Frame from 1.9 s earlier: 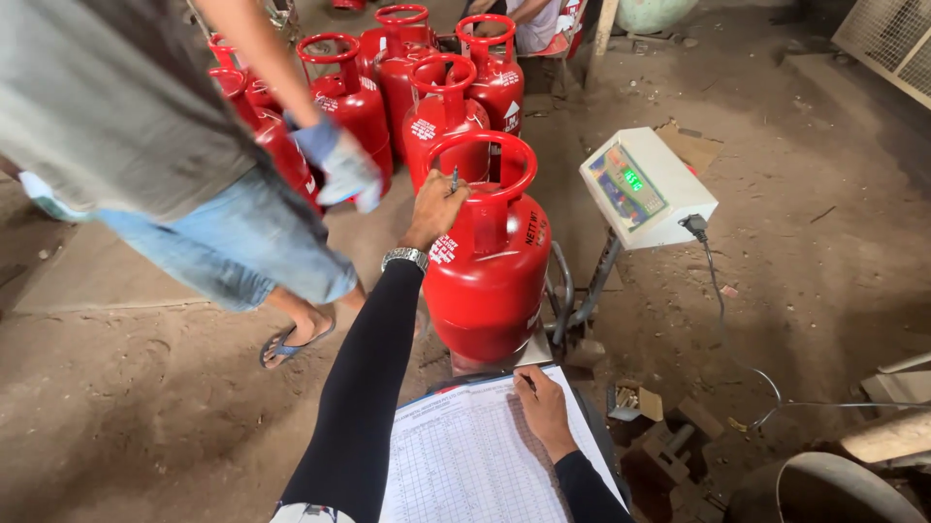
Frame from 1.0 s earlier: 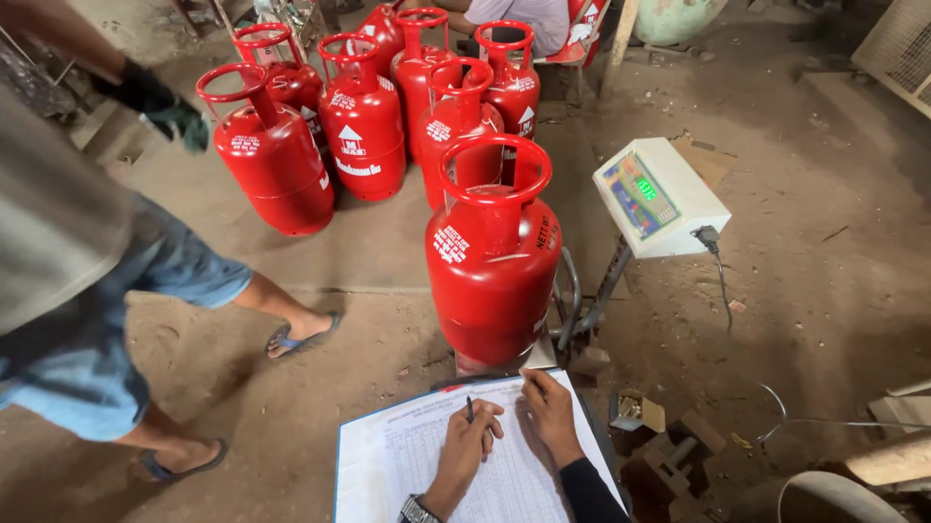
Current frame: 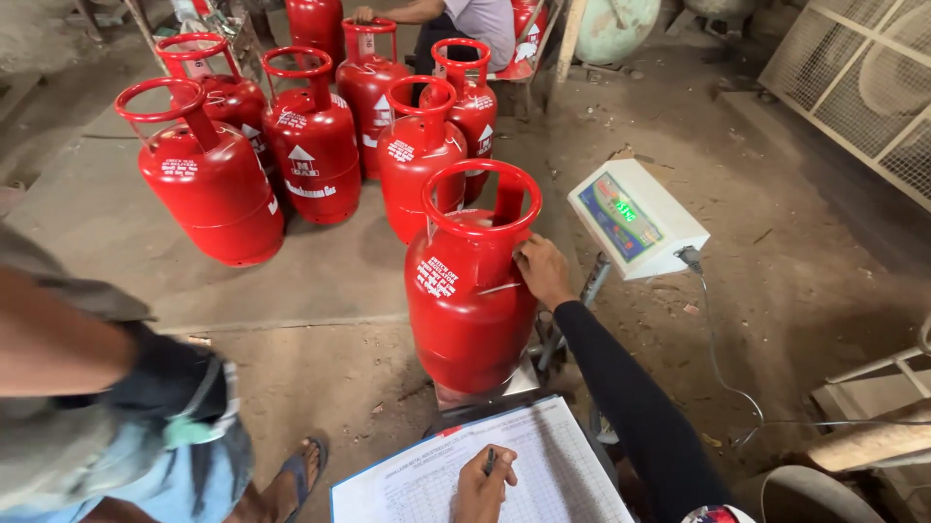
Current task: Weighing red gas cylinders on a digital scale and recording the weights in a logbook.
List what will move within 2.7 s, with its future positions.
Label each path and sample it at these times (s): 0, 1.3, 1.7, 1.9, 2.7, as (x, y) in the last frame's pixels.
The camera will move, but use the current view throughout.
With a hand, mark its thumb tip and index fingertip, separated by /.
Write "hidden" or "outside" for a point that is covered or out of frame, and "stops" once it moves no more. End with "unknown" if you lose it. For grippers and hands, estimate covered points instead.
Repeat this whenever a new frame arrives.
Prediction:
black pen: (489, 462) (585, 487) (554, 506) stops
small white chalk stick: hidden (487, 503) (476, 465) stops
left hand: (508, 454)/(516, 463) (481, 467)/(504, 470) (494, 451)/(498, 455) stops
right hand: (521, 254)/(520, 251) (572, 494)/(575, 493) (537, 505)/(535, 504) (538, 509)/(542, 514) (539, 504)/(543, 514)

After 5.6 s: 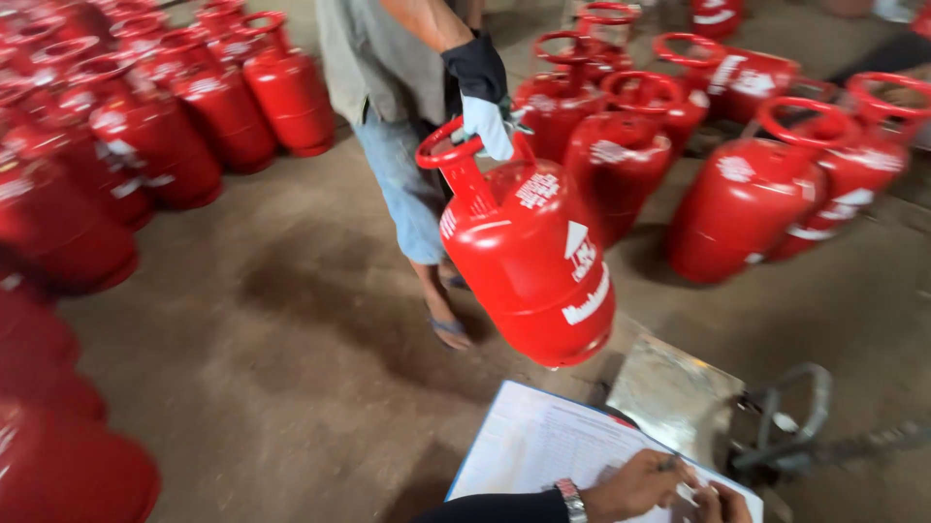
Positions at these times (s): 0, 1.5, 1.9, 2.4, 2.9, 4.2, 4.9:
black pen: (668, 465) (778, 257) (774, 254) (699, 360) (628, 459) (630, 470) outside
red gas cylinder: (527, 254) (753, 354) (753, 362) (743, 359) stops
left hand: (692, 480)/(697, 498) (791, 278)/(791, 286) (783, 277)/(780, 284) (693, 329)/(698, 336) (652, 467)/(657, 493) (652, 481)/(655, 498) (652, 522)/outside
right hand: (708, 489)/(711, 487) (709, 494)/(703, 490) (706, 496)/(703, 490) (703, 496)/(699, 484) (704, 496)/(705, 482) (819, 424)/(819, 422) outside

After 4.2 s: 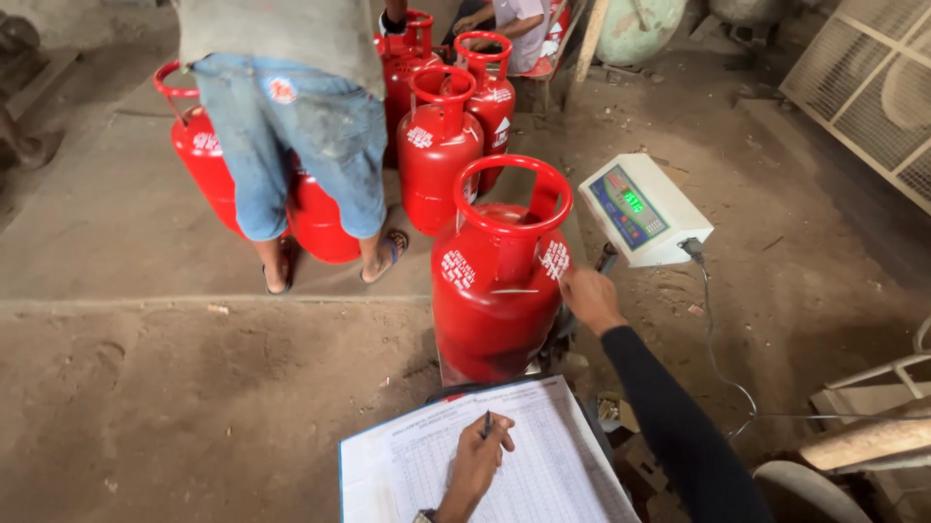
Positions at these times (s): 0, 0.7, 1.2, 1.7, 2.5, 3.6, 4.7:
black pen: (486, 426) (572, 487) (607, 480) (551, 483) (455, 490) (460, 489) (483, 453)
small white chalk stick: hidden hidden (520, 483) (499, 466) hidden hidden hidden
logbook with blue cover: (480, 465) (480, 465) (480, 465) (494, 475) (425, 493) stops
left hand: (504, 421)/(513, 429) (521, 455)/(541, 458) (546, 487)/(539, 478) (527, 463)/(517, 445) (402, 487)/(338, 456) (405, 490)/(336, 455) (455, 426)/(464, 424)
right hand: (563, 291)/(563, 289) (557, 491)/(557, 482) (572, 499)/(602, 458) (547, 519)/(532, 481) (434, 494)/(431, 489) (441, 486)/(444, 493) (468, 449)/(469, 430)

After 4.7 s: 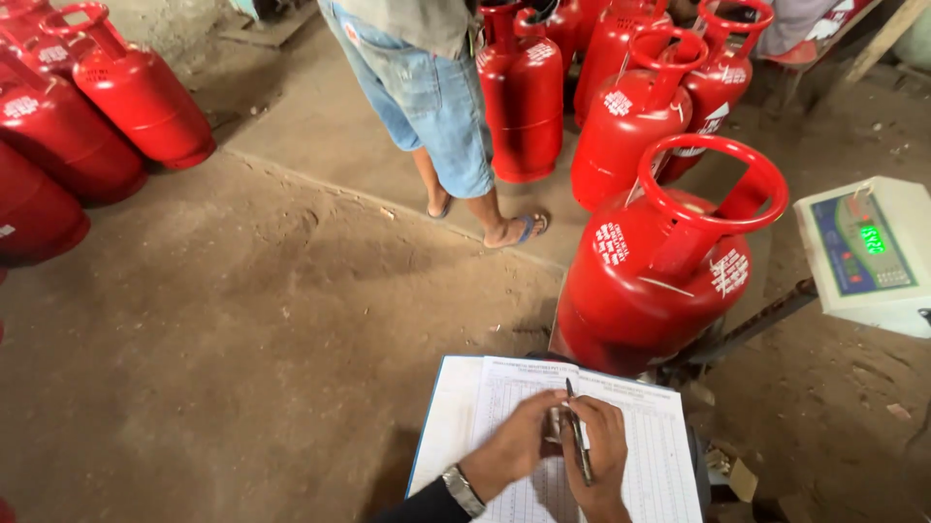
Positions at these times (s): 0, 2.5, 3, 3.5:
black pen: (577, 431) hidden (633, 418) (630, 415)

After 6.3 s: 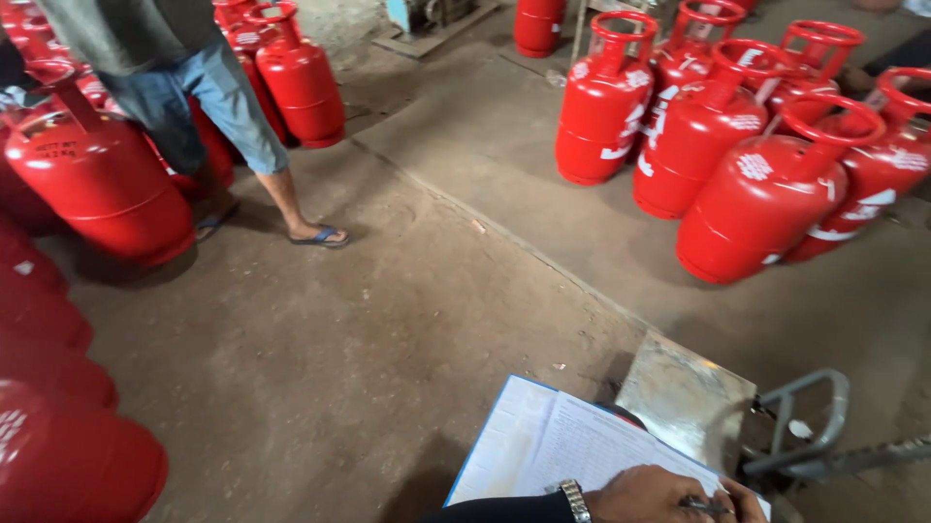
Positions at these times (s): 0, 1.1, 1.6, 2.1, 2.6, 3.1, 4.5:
black pen: (704, 506) (696, 503) (681, 458) (723, 281) (807, 268) (820, 262) (650, 468)
red gas cylinder: (99, 182) (99, 182) (99, 182) (732, 345) (742, 335) (738, 328) (733, 318)
left hand: (704, 520)/(701, 503) outside/(697, 508) (704, 469)/(695, 474) (746, 283)/(746, 258) (816, 275)/(807, 255) (835, 271)/(813, 257) (671, 475)/(664, 490)
right hand: (721, 486)/(723, 479) (718, 490)/(718, 478) (716, 497)/(716, 487) (709, 488)/(710, 478) (713, 485)/(712, 474) (691, 483)/(688, 472) (841, 343)/(849, 341)

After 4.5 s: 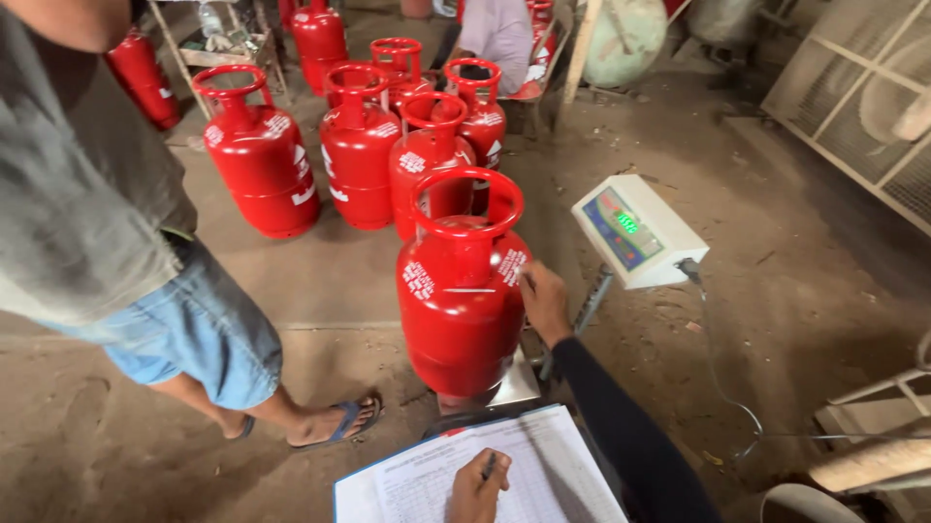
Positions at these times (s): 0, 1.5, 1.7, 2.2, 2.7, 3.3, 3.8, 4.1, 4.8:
black pen: (487, 466) (463, 509) outside outside outside outside outside stops
logbook with blue cover: (473, 479) (473, 479) (473, 479) (473, 479) outside outside stops
left hand: (503, 457)/(508, 472) (456, 475)/(487, 464) (461, 500)/(499, 502) outside outside/(421, 517) (511, 515)/(502, 466) stops
right hand: (521, 274)/(524, 270) outside/(465, 502) outside outside outside/(626, 503) outside outside outside outside

